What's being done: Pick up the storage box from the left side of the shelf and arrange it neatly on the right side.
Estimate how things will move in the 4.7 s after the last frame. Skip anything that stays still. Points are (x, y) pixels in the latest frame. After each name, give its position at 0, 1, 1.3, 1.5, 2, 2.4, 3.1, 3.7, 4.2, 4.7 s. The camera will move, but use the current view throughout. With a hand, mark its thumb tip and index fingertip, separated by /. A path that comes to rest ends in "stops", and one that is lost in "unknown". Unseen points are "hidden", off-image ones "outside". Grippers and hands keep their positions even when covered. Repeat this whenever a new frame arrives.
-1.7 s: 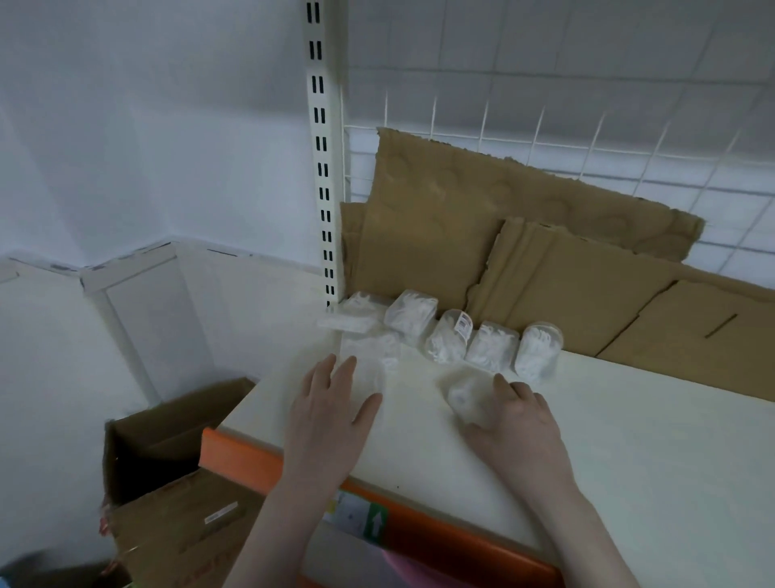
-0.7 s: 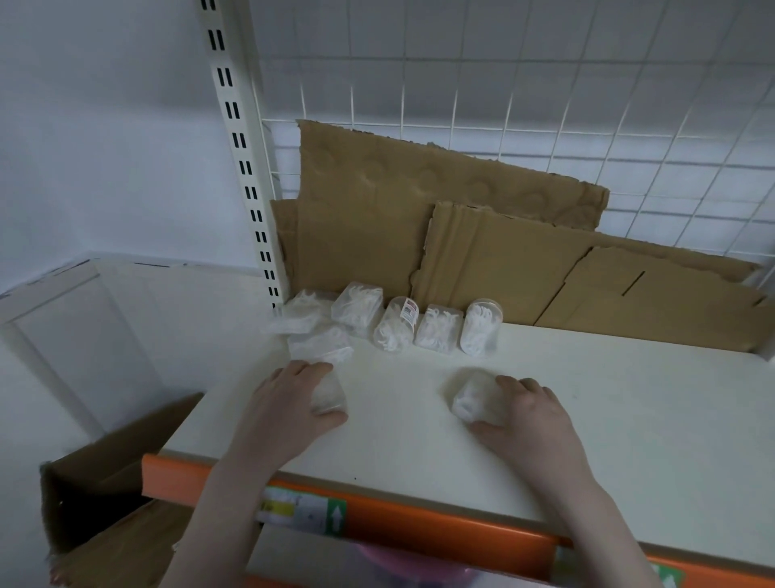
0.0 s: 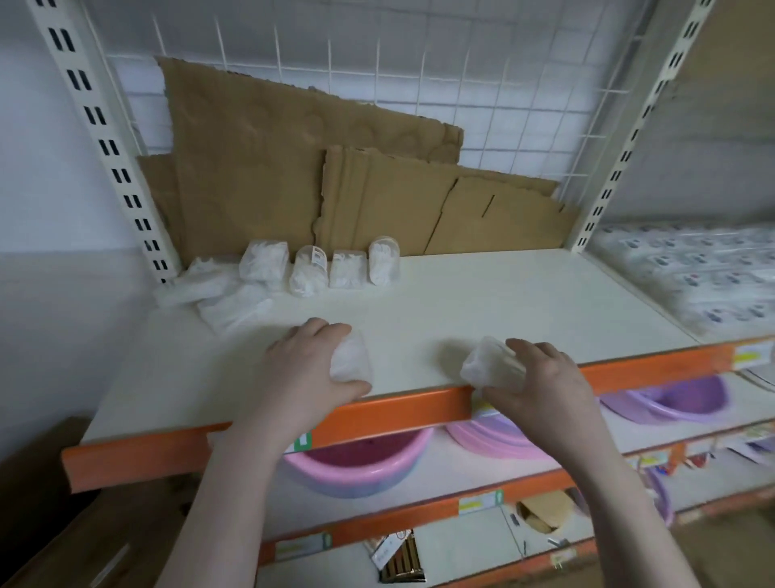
clear rectangular box with label: (349, 360) outside outside outside (770, 284) outside (773, 284) stops
clear rectangular box with label: (490, 366) outside outside outside outside outside outside outside outside outside
left hand: (374, 376)/(356, 314) outside outside outside outside/(770, 254) outside/(757, 263) outside/(762, 259) outside/(761, 256) outside/(755, 258) outside/(756, 261)
right hand: (486, 389)/(503, 346) outside outside outside outside outside outside outside outside outside

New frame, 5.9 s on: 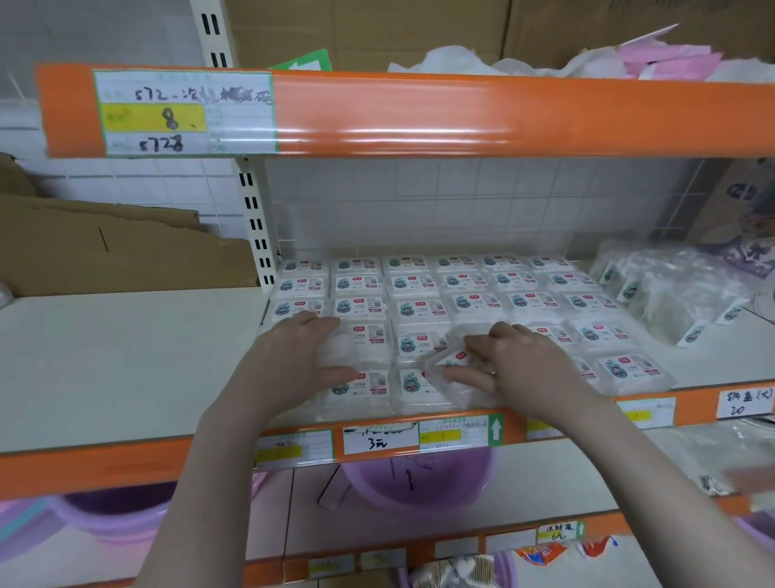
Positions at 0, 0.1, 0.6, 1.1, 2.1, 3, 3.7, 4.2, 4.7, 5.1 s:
clear rectangular box with label: (335, 347) (335, 346) (331, 346) (327, 350) (385, 364) (532, 378) (539, 356) (522, 342) (520, 348) (512, 341)
clear rectangular box with label: (461, 375) (462, 371) (435, 359) (426, 343) (418, 339) stops
left hand: (361, 369)/(341, 310) (360, 369)/(341, 310) (353, 368)/(337, 311) (352, 372)/(339, 312) (410, 392)/(396, 330) (567, 410)/(503, 348) (547, 349)/(539, 334) (533, 338)/(523, 309) (530, 365)/(512, 323) (516, 352)/(512, 320)
right hand: (443, 375)/(464, 350) (452, 379)/(454, 350) (438, 381)/(437, 342) (424, 363)/(425, 328) (515, 369)/(525, 346) (580, 359)/(571, 353) (589, 361)/(577, 355) (601, 362)/(589, 357) stops

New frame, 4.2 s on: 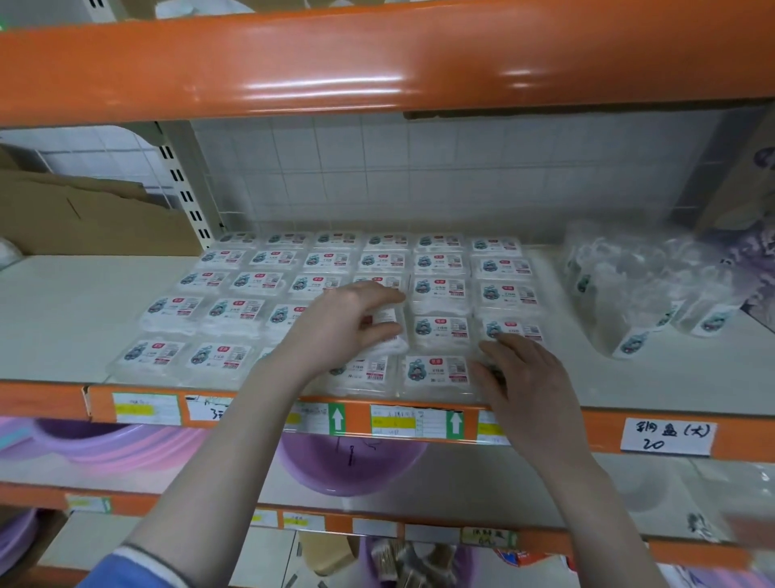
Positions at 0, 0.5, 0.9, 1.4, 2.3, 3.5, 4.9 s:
left hand: (400, 328)/(403, 296) (391, 357)/(392, 309) (386, 341)/(398, 306) (383, 329)/(395, 293) (362, 381)/(333, 348) outside outside
right hand: (478, 363)/(486, 356) (478, 366)/(487, 358) (479, 365)/(486, 358) (478, 364)/(487, 361) (490, 374)/(500, 360) outside outside

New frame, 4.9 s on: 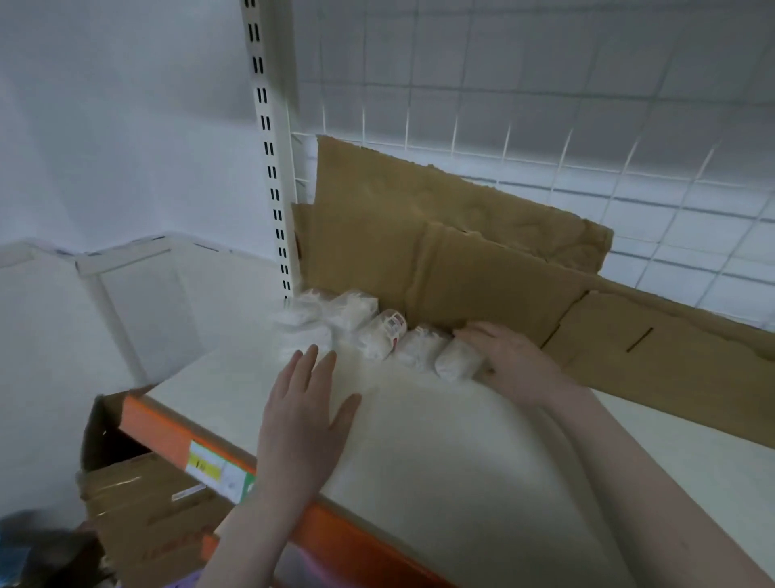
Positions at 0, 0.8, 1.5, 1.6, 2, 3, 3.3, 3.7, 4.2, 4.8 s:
clear rounded upright container: (460, 358) (462, 358) (532, 391) (548, 400) (564, 411) (613, 431) (712, 516) outside hidden hidden
clear rectangular box with label: (420, 348) (420, 348) (420, 348) (420, 348) (432, 348) (462, 420) (508, 483) outside hidden hidden
left hand: (354, 396)/(327, 370) (354, 389)/(333, 347) (438, 370)/(433, 327) (447, 376)/(442, 338) (446, 415)/(434, 378) (492, 447)/(479, 391) (565, 537)/(529, 438) outside unknown
right hand: (471, 368)/(453, 327) (486, 362)/(472, 338) (533, 394)/(531, 352) (543, 401)/(541, 358) (552, 411)/(559, 368) (600, 409)/(611, 380) (690, 489)/(698, 426) outside unknown

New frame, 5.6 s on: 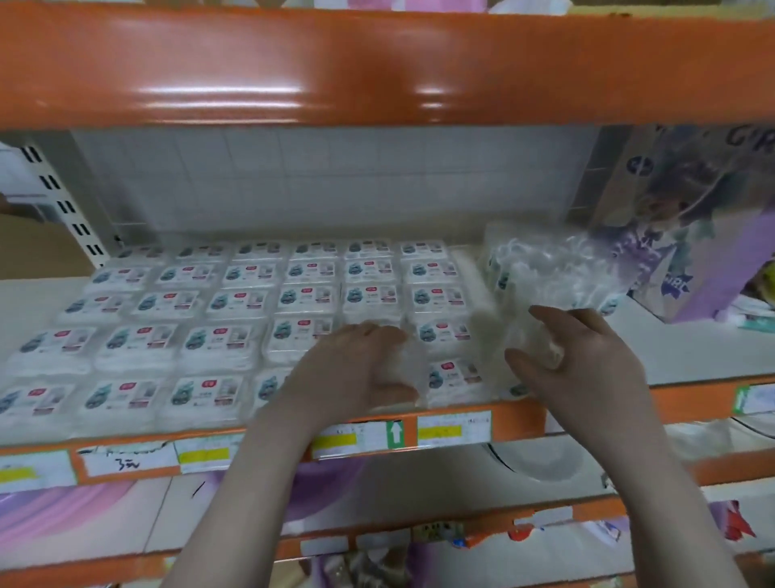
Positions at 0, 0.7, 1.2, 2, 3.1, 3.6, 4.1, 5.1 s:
clear rounded upright container: (530, 355) (563, 357) (568, 355) (571, 347) (561, 362) (557, 364) (582, 361) (692, 332)
clear rectangular box with label: (401, 366) (398, 367) (391, 347) (404, 358) (388, 345) (381, 330) stops
left hand: (421, 390)/(414, 327) (411, 349)/(414, 331) (395, 364)/(392, 320) (418, 387)/(434, 322) (428, 367)/(386, 328) (419, 345)/(386, 334) (422, 340)/(400, 314) (490, 358)/(465, 341)
right hand: (510, 353)/(528, 304) (515, 352)/(524, 298) (519, 355)/(526, 302) (521, 337)/(529, 286) (515, 356)/(526, 308) (521, 373)/(538, 324) (560, 361)/(591, 311) (622, 326)/(629, 291)

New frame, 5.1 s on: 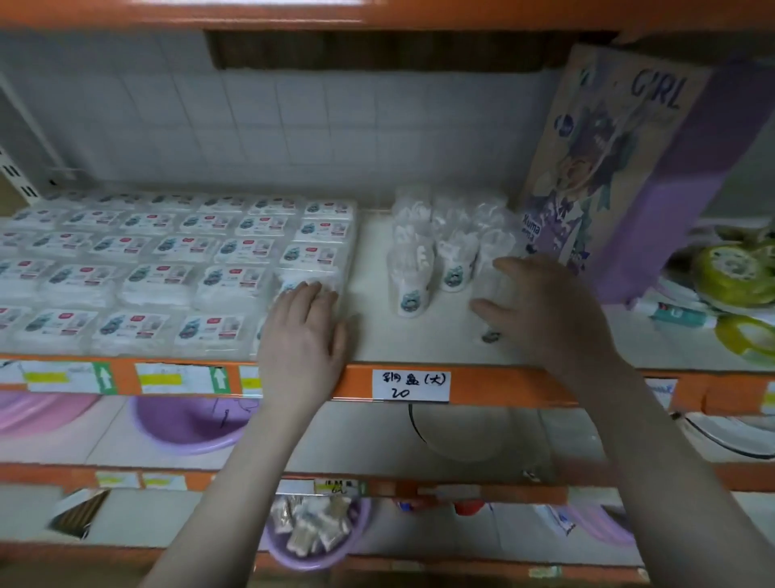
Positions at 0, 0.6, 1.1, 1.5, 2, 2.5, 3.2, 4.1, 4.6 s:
clear rounded upright container: (494, 303) (492, 305) (464, 285) (454, 283) (461, 282) (461, 282) hidden hidden hidden
left hand: (334, 318)/(325, 301) (332, 319)/(331, 307) (332, 323)/(333, 310) (333, 325)/(335, 312) (334, 325)/(322, 304) (260, 362)/(231, 332) outside outside outside
right hand: (473, 297)/(498, 262) (476, 294)/(469, 256) (453, 270)/(465, 239) (442, 266)/(466, 247) (466, 296)/(486, 276) (385, 363)/(409, 317) outside outside outside

